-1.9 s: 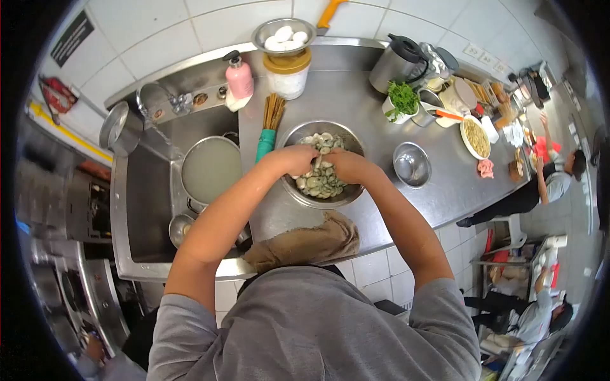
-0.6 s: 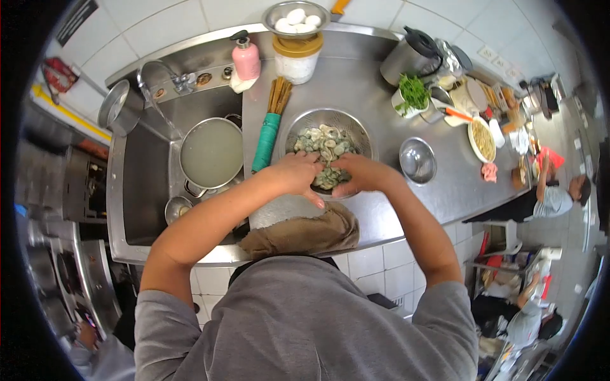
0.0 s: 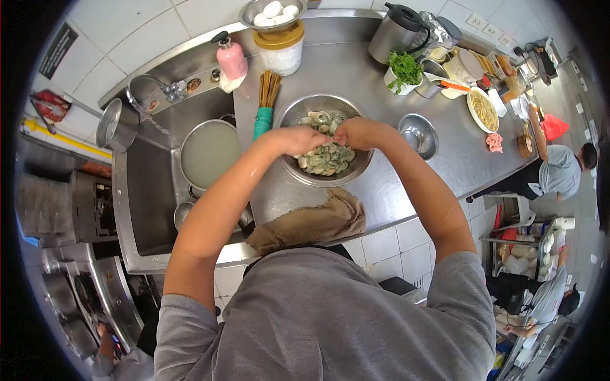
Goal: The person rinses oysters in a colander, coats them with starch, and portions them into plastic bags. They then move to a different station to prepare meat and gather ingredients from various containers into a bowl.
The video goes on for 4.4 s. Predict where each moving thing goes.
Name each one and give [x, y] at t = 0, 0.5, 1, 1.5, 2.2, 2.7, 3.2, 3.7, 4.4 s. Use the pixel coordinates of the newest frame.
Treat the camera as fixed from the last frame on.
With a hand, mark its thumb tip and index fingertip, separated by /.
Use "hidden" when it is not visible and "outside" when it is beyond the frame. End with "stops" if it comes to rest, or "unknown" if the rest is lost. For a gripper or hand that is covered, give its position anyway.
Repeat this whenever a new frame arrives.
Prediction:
handful of shucked oysters: hidden hidden hidden hidden hidden hidden [322, 169] [327, 160] [351, 118]
left hand: [328, 148]/[321, 143] [315, 142]/[315, 141] [311, 146]/[318, 142] [310, 139]/[311, 139] [307, 139]/[311, 142] [309, 185]/[313, 147] [306, 195]/[316, 161] [318, 182]/[319, 152] [350, 136]/[348, 116]
right hand: [348, 139]/[336, 141] [350, 147]/[332, 149] [345, 144]/[329, 145] [348, 146]/[329, 143] [345, 151]/[326, 147] [342, 189]/[327, 149] [341, 197]/[325, 159] [344, 180]/[334, 155] [359, 144]/[354, 114]

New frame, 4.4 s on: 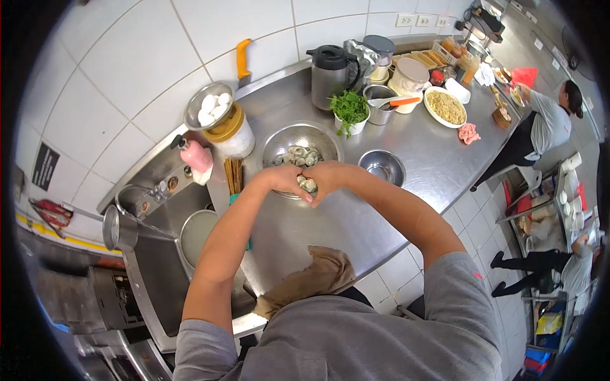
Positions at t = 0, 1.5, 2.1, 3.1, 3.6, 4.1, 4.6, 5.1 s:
perforated steel colander: [302, 158] [302, 158] [302, 158] [311, 183] stops
handful of shucked oysters: [306, 184] [312, 195] [374, 160] [379, 180] stops
left hand: [306, 203]/[304, 181] [311, 183]/[315, 179] [382, 154]/[382, 151] [279, 185]/[285, 173] [279, 183]/[284, 171] [299, 189]/[301, 173] [296, 193]/[297, 176] [288, 186]/[291, 170]
right hand: [318, 207]/[307, 178] [313, 197]/[311, 181] [377, 165]/[371, 147] [307, 211]/[301, 205] [312, 230]/[318, 215] [383, 173]/[382, 165] [384, 178]/[379, 167] [395, 170]/[388, 167]

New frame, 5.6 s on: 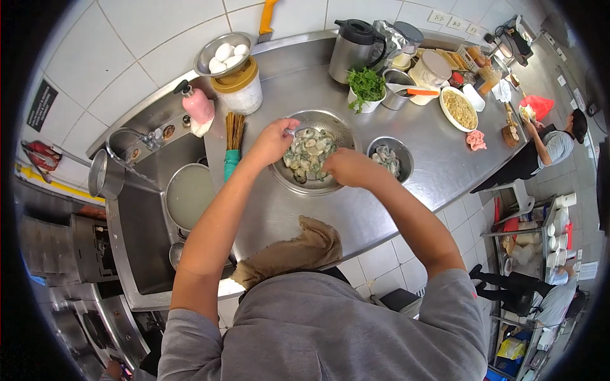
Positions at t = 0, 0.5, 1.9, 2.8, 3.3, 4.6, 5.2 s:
perforated steel colander: [313, 150] [308, 161] [308, 161] [308, 161] [294, 177] [387, 194] [387, 195]
large steel mixing bowl: [313, 153] [313, 153] [313, 153] [313, 153] [289, 184] [288, 97] [297, 90]
small steel bowl: [390, 159] [390, 159] [390, 161] [351, 131] [338, 121] stops
handful of shucked oysters: [385, 160] [385, 160] [387, 164] [349, 134] [336, 124] stops
left hand: [291, 137]/[297, 123] [294, 177]/[314, 139] [318, 160]/[331, 145] [233, 181]/[231, 163] [243, 201]/[242, 203] [249, 83]/[255, 91] [273, 73]/[269, 80]
right hand: [332, 172]/[328, 172] [329, 197]/[326, 189] [408, 166]/[406, 159] [363, 140]/[366, 144] [318, 163]/[320, 146] [419, 207]/[418, 199] [418, 207]/[419, 197]

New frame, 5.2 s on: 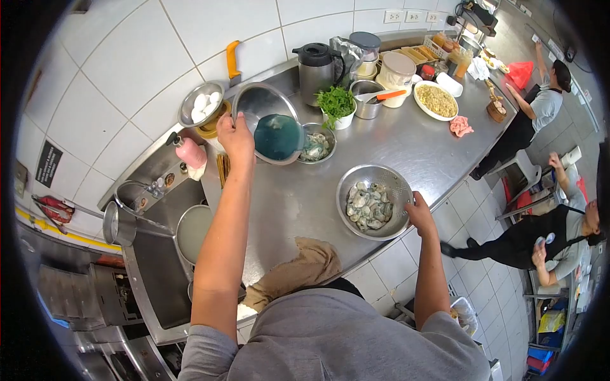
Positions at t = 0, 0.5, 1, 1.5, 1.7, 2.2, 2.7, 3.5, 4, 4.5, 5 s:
large steel mixing bowl: [268, 124] [268, 122] [267, 124] [262, 180] [271, 196] [314, 186] [321, 207] [321, 217] [242, 224] [180, 252] [176, 232]
small steel bowl: [316, 144] [316, 144] [316, 144] [308, 140] [297, 131] [285, 118] stops
small steel bowl: [199, 293] [199, 293] [199, 293] [199, 293] [199, 293] [199, 293] [208, 293] [169, 249] stops
small steel bowl: hidden hidden hidden hidden hidden hidden hidden [198, 283] [196, 282] [219, 278] [204, 286]
handful of shucked oysters: [315, 147] [315, 147] [315, 147] [309, 140] [298, 132] [282, 122] stops
left hand: [240, 114]/[239, 121] [242, 112]/[239, 119] [237, 116]/[237, 123] [215, 191]/[220, 193] [220, 212]/[224, 222] [209, 239]/[214, 241] [198, 297]/[198, 296] [188, 276]/[185, 271] [190, 280]/[190, 277] [212, 280]/[212, 279] [196, 280]/[198, 276]
right hand: [408, 206]/[408, 196] [402, 206]/[404, 197] [371, 153]/[373, 145] [324, 142]/[323, 140] [313, 137]/[312, 136] [288, 146]/[292, 143] [300, 214]/[305, 212] [301, 230]/[304, 232] [221, 231]/[224, 228] [170, 259]/[170, 259] [170, 242]/[165, 243]

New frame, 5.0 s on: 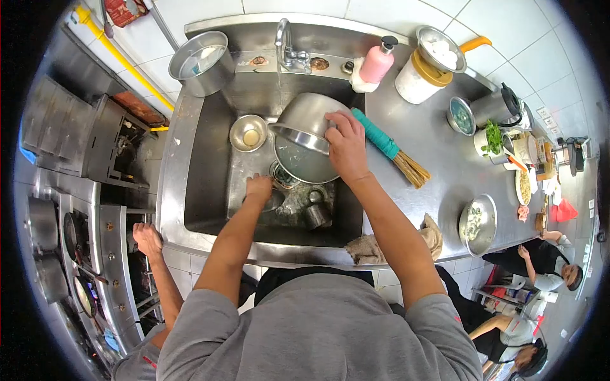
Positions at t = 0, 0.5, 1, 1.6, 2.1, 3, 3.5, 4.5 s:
large steel mixing bowl: [313, 126] [312, 139] [283, 120] [454, 146] [441, 137] stops
small steel bowl: [270, 198] [241, 164] [267, 170] [268, 120] [289, 94] [295, 133] [275, 99] [284, 95]
left hand: [266, 186]/[267, 183] [233, 172]/[228, 166] [256, 167]/[258, 170] [263, 137]/[266, 128] [274, 104]/[272, 96] [274, 120]/[287, 106] [282, 117]/[270, 113] [293, 93]/[292, 88]
right hand: [335, 140]/[333, 138] [345, 145]/[346, 136] [324, 146]/[327, 147] [469, 178]/[475, 172] [369, 109]/[364, 96] [275, 104]/[266, 84] [285, 113]/[289, 96] [298, 96]/[294, 104]

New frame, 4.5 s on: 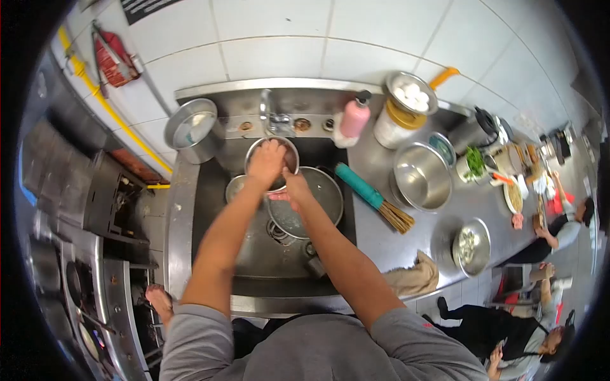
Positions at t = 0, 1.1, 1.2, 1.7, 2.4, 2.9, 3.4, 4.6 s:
perforated steel colander: [471, 248] [471, 248] [471, 248] [471, 248] [471, 248] [471, 248] [472, 246] [366, 261]
small steel bowl: [273, 162] [266, 183] [269, 173] [269, 165] [333, 236] [403, 258] [415, 260] [460, 238]
left hand: [280, 160]/[279, 154] [248, 182]/[255, 172] [250, 179]/[258, 162] [272, 171]/[271, 175] [296, 128]/[292, 125] [305, 161]/[307, 165] [403, 265]/[397, 248] [303, 153]/[293, 137]
right hand: [286, 163]/[283, 170] [250, 172]/[244, 158] [260, 163]/[260, 149] [280, 176]/[289, 159] [351, 251]/[356, 225] [420, 273]/[424, 264] [469, 264]/[458, 261] [400, 274]/[393, 275]

